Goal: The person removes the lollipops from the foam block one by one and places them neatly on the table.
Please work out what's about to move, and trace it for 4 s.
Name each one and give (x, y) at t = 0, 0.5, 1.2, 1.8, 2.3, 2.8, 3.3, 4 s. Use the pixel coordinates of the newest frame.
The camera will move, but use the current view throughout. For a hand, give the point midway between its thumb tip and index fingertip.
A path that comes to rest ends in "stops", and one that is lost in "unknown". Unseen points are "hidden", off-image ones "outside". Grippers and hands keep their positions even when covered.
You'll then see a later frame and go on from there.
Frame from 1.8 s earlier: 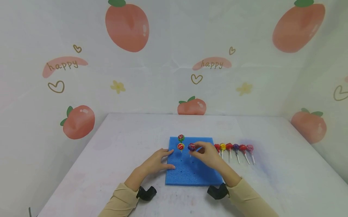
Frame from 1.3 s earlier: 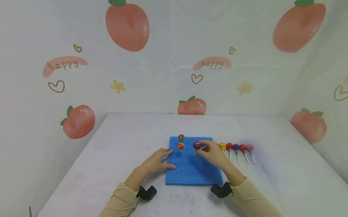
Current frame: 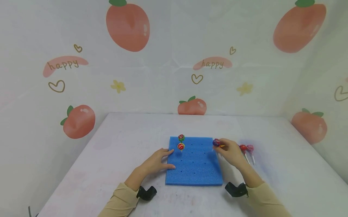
purple lollipop: (216, 143) (228, 142) (245, 140) (254, 141) (258, 142) (260, 143) (259, 145) (259, 148)
right hand: (213, 147) (225, 146) (242, 144) (251, 144) (256, 145) (260, 147) (260, 150) (261, 153)

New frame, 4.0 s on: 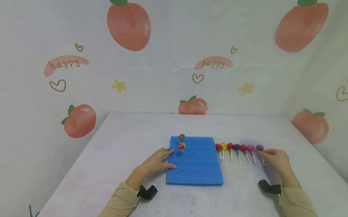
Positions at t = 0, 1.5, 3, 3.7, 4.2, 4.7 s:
right hand: (261, 153) (262, 151) (191, 148) (179, 150) (179, 149) (181, 146)

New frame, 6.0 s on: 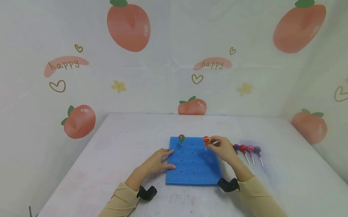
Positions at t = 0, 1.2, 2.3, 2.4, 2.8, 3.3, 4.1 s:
yellow and red lollipop: (207, 140) (235, 138) (258, 138) (260, 139) (266, 142) (267, 146) (266, 149)
right hand: (205, 144) (233, 143) (259, 144) (261, 144) (267, 147) (268, 151) (268, 155)

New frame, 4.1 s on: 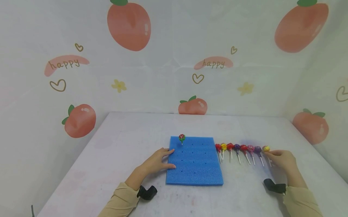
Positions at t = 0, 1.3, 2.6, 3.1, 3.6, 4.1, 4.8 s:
right hand: (268, 155) (267, 151) (201, 143) (185, 143) (181, 142) (179, 143) (181, 140)

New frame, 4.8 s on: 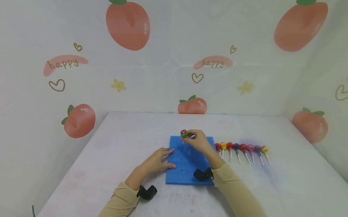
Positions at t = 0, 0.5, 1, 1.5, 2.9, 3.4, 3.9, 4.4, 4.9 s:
green lollipop: (184, 133) (189, 135) (196, 138) (205, 137) (240, 138) (255, 139) (268, 140) (274, 143) (274, 145)
right hand: (181, 139) (186, 141) (193, 143) (202, 142) (238, 143) (253, 144) (267, 145) (275, 148) (275, 151)

